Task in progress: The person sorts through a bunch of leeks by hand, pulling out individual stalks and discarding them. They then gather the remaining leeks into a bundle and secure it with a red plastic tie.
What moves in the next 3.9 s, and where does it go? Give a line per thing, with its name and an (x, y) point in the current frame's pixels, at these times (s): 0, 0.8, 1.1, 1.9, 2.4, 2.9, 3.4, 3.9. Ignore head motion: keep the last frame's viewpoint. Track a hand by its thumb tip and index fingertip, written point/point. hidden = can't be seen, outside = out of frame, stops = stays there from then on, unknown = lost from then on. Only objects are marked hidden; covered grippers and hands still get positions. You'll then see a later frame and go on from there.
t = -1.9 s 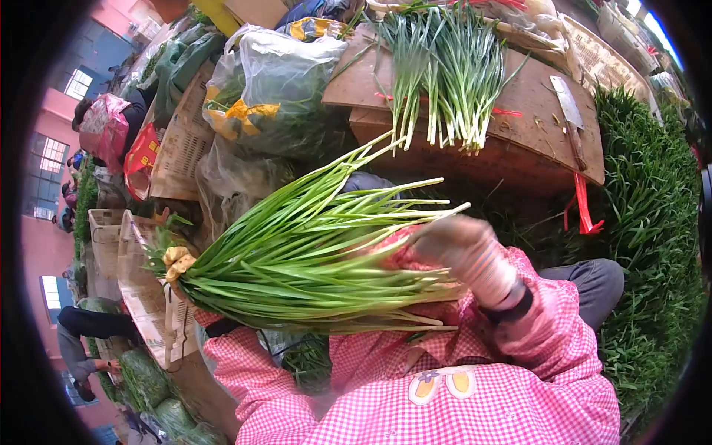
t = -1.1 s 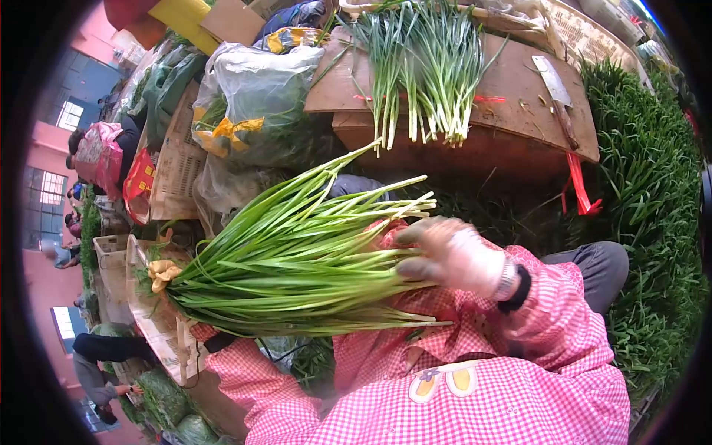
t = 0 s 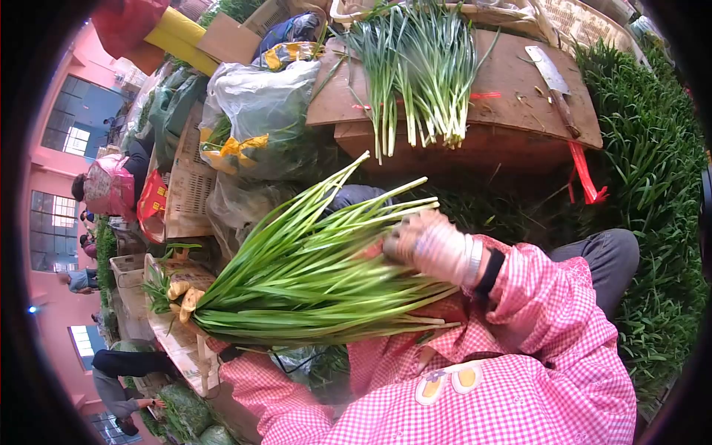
bunch of long green leeks: (311, 278) (290, 280) (289, 280) (283, 283) (274, 294) (294, 281) (306, 275) (296, 284)
left hand: (172, 300)/(174, 302) (175, 306)/(176, 309) (176, 312)/(174, 309) (170, 317)/(174, 322) (163, 331)/(171, 333) (155, 306)/(156, 319) (165, 297)/(169, 307) (157, 320)/(159, 326)
right hand: (402, 255)/(399, 248) (357, 234)/(360, 225) (387, 240)/(385, 232) (450, 236)/(456, 226) (400, 270)/(375, 232) (451, 242)/(444, 236) (405, 237)/(409, 221) (409, 236)/(402, 221)

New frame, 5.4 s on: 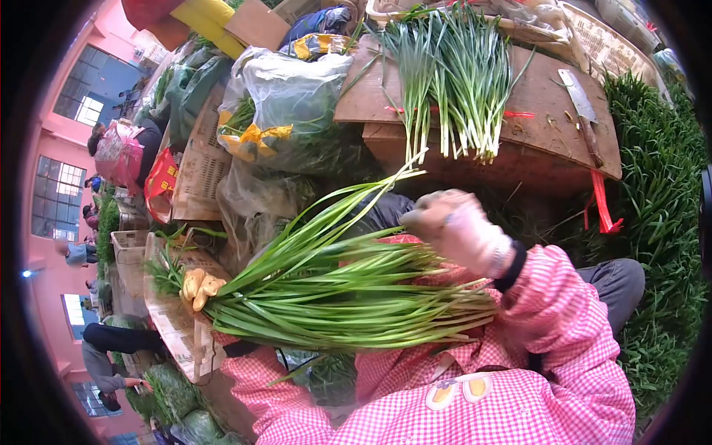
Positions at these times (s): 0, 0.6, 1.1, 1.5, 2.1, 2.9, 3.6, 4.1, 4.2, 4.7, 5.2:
bunch of long green leeks: (328, 289) (333, 287) (320, 328) (318, 354) (322, 324) (313, 327) (316, 326) (319, 327) (318, 328) (337, 318) (337, 318)
left hand: (188, 285)/(192, 299) (190, 284)/(193, 307) (179, 392)/(179, 396) (151, 428)/(166, 434) (175, 368)/(179, 377) (183, 364)/(187, 369) (187, 368)/(190, 371) (181, 367)/(184, 368) (182, 369)/(185, 370) (182, 348)/(186, 359) (184, 352)/(188, 359)
right hand: (422, 228)/(416, 223) (388, 182)/(380, 181) (478, 232)/(486, 243) (445, 154)/(448, 119) (441, 349)/(429, 334) (361, 271)/(356, 260) (417, 224)/(396, 222) (368, 283)/(354, 265) (373, 266)/(366, 254) (495, 240)/(493, 223) (512, 255)/(503, 259)

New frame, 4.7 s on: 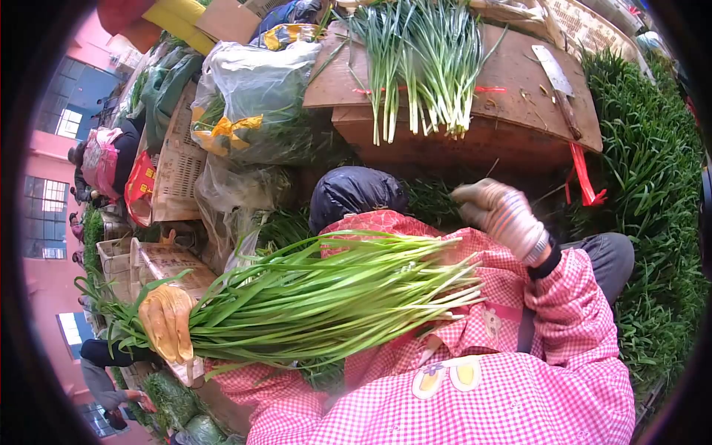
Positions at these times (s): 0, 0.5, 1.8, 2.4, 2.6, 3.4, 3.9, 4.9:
bunch of long green leeks: (311, 303) (312, 302) (314, 66) (401, 110) (396, 110) (541, 120) (533, 135) (530, 135)
right hand: (470, 214)/(466, 196) (484, 223)/(476, 228) (476, 241)/(379, 250) (443, 201)/(403, 215) (435, 211)/(394, 227) (570, 207)/(535, 201) (552, 197)/(522, 197) (544, 185)/(539, 176)

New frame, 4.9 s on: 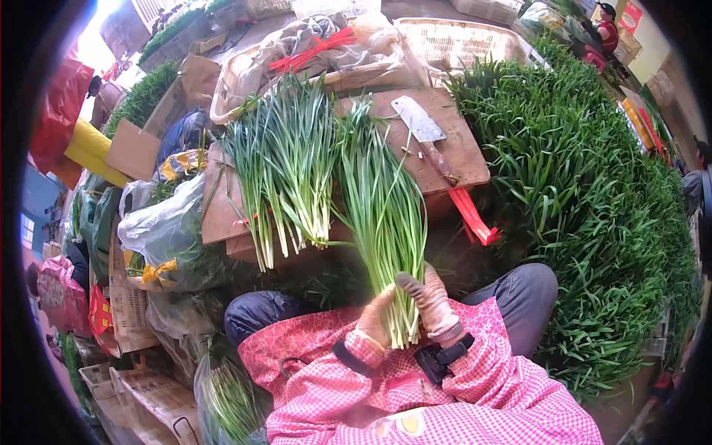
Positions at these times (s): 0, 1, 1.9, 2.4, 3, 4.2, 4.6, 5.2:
bunch of long green leeks: (384, 222) (391, 214) (389, 211) (397, 216) (401, 215) (263, 169) (260, 176) (258, 183)
left hand: (388, 287)/(403, 285) (383, 296)/(406, 289) (406, 297)/(411, 288) (409, 316)/(415, 298) (413, 314)/(418, 301) (279, 217)/(293, 215) (268, 215)/(291, 210) (269, 219)/(285, 214)
right hand: (404, 272)/(405, 258) (414, 264)/(413, 252) (398, 268)/(398, 258) (412, 255)/(401, 250) (412, 257)/(406, 248) (278, 178)/(285, 176) (281, 179)/(300, 177) (264, 153)/(266, 157)

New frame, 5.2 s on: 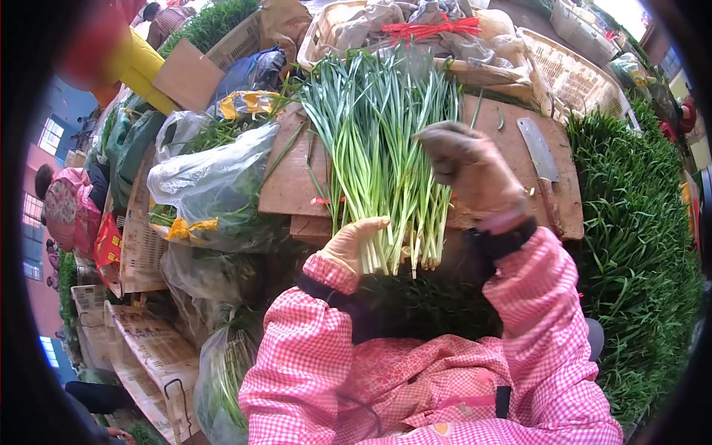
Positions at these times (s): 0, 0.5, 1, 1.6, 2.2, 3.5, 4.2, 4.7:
bunch of long green leeks: (373, 169) (378, 165) (369, 171) (369, 171) (369, 171) (382, 166) (378, 161) (387, 154)
pile of trimmed leeks: (423, 189) (423, 189) (423, 189) (423, 189) (423, 189) (402, 169) (390, 163) (398, 155)
left hand: (379, 220)/(394, 217) (376, 222)/(372, 214) (350, 208)/(324, 197) (350, 206)/(327, 195) (335, 201)/(338, 210) (389, 205)/(378, 187) (388, 202)/(364, 182) (392, 214)/(357, 188)
right hand: (428, 147)/(423, 151) (435, 213)/(433, 203) (412, 175)/(404, 173) (395, 205)/(393, 201) (456, 237)/(460, 250) (376, 322)/(361, 307) (338, 291)/(324, 278) (413, 227)/(422, 231)

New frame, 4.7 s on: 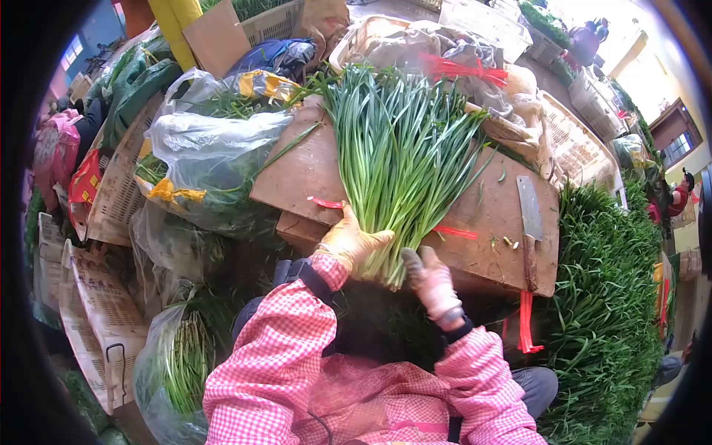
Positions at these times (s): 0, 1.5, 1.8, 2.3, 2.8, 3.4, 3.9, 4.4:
bunch of long green leeks: (397, 178) (353, 195) stops
pile of trimmed leeks: (412, 182) (361, 195) stops
bunch of untrimmed leeks: hidden (247, 360) (247, 360) (250, 361) (254, 366) (230, 372) (227, 374) (201, 386)
left hand: (386, 236)/(357, 202) (287, 417)/(268, 419) (291, 409)/(270, 414) (294, 414)/(269, 410) (281, 421)/(276, 416) (275, 423)/(273, 414) (263, 414)/(277, 412) (282, 389)/(288, 383)
right hand: (405, 253)/(411, 259) (398, 329)/(387, 330) (398, 330)/(388, 331) (396, 332)/(387, 331) (410, 325)/(404, 317) (237, 411)/(262, 416) (243, 410)/(246, 409) outside/(226, 434)

